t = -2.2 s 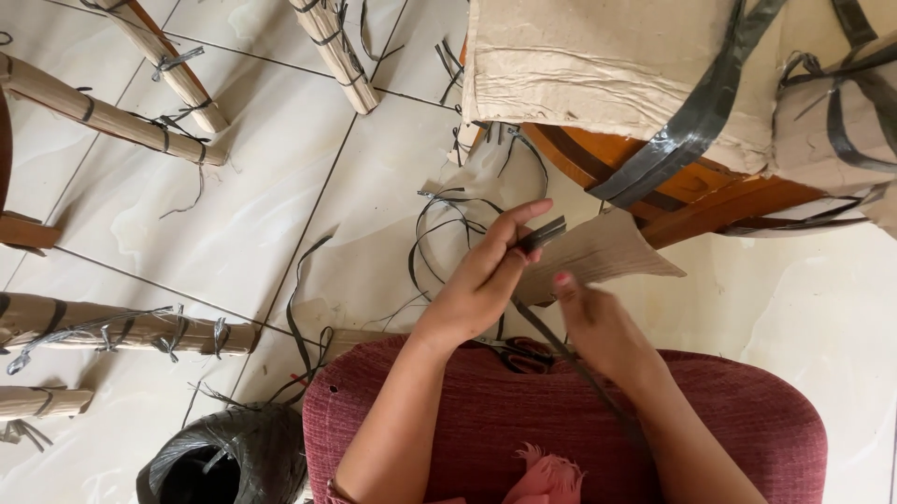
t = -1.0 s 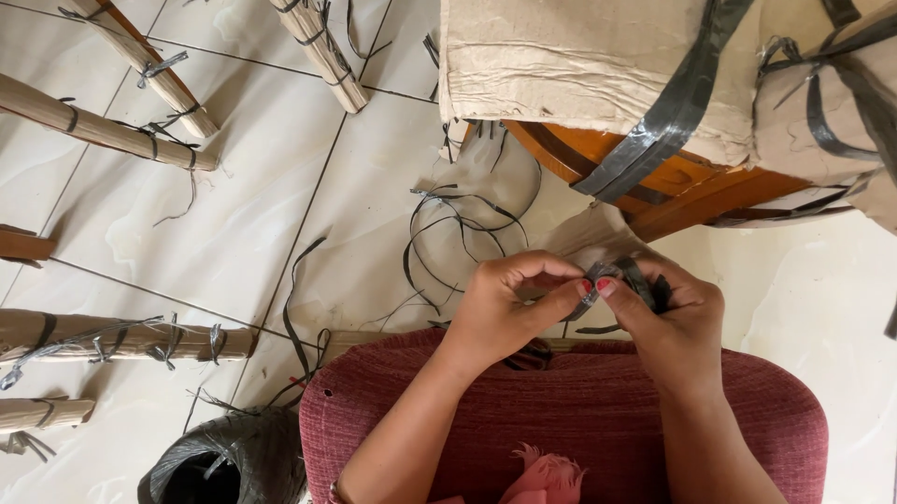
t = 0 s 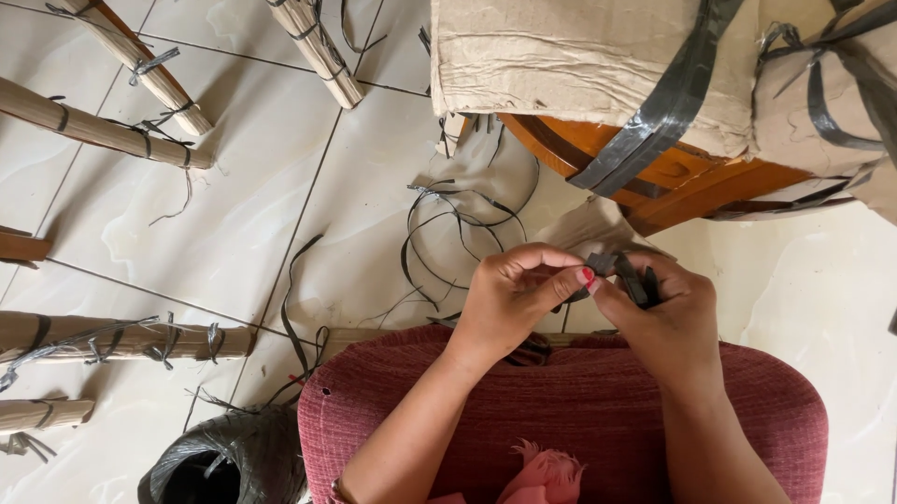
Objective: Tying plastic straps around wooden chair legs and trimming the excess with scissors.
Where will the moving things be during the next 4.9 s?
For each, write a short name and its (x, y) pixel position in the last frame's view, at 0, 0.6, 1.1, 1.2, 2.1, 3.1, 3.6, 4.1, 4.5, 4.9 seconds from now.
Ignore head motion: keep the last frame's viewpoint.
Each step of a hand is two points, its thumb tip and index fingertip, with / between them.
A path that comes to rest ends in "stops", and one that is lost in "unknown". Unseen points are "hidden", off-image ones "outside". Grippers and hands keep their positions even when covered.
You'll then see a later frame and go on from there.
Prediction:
dark gray plastic strap: (617, 272) (609, 271) (611, 273) (608, 275) (597, 286) (630, 302) (485, 283) (501, 288) (595, 283) (621, 275)
left hand: (587, 269)/(590, 264) (581, 291)/(566, 226) (585, 292)/(564, 235) (578, 295)/(556, 243) (541, 253)/(518, 227) (511, 314)/(522, 341) (435, 208)/(483, 198) (454, 251)/(505, 221) (513, 316)/(519, 336) (509, 360)/(562, 263)
right hand: (593, 276)/(599, 274) (597, 287)/(605, 278) (598, 288)/(603, 290) (593, 289)/(599, 295) (594, 302)/(599, 303) (673, 294)/(625, 290) (537, 312)/(552, 328) (547, 305)/(544, 322) (577, 308)/(555, 286) (618, 313)/(571, 264)

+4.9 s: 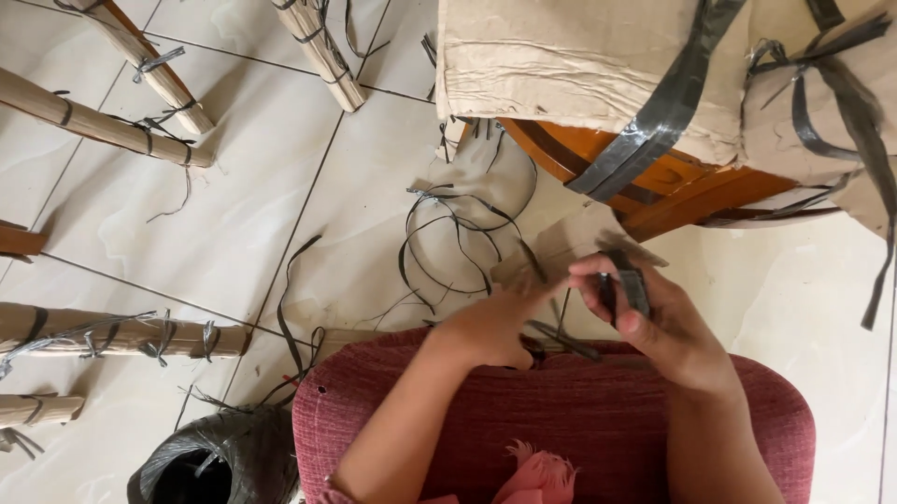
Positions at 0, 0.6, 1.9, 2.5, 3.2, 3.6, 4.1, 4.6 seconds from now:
dark gray plastic strap: (628, 284) (583, 284) (544, 260) (598, 289) (588, 290) (591, 296) (595, 293) (602, 295)
left hand: (513, 366)/(566, 271) (548, 262)/(548, 256) (540, 255)/(540, 259) (592, 303)/(599, 290) (586, 293)/(584, 281) (586, 293)/(590, 283) (596, 313)/(602, 278) (600, 311)/(597, 300)
right hand: (626, 321)/(578, 272) (614, 285)/(541, 303) (553, 352)/(561, 366) (610, 293)/(616, 275) (596, 297)/(602, 294) (603, 300)/(608, 290) (613, 294)/(620, 291) (607, 295)/(616, 294)

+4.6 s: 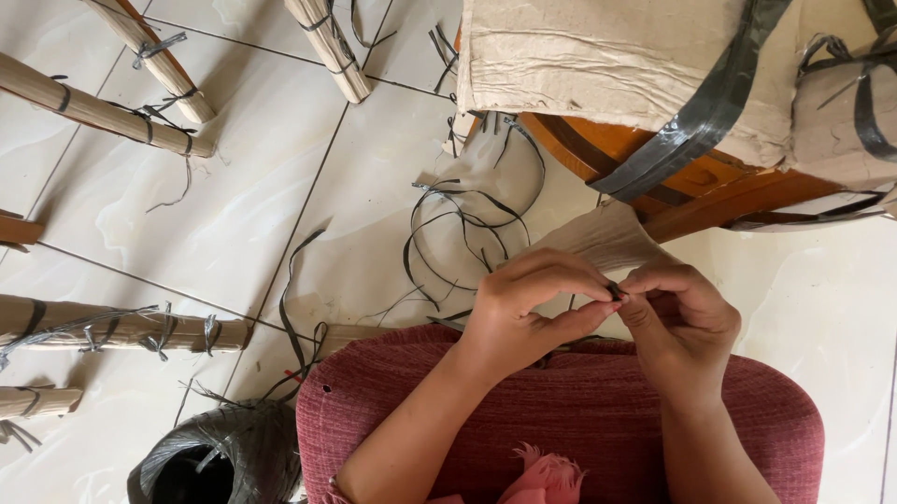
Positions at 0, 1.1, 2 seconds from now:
dark gray plastic strap: (614, 291) (601, 288) (594, 293)
left hand: (613, 308)/(611, 297) (594, 292)/(581, 230) (587, 284)/(572, 215)
right hand: (618, 291)/(628, 291) (607, 299)/(608, 279) (607, 287)/(605, 286)

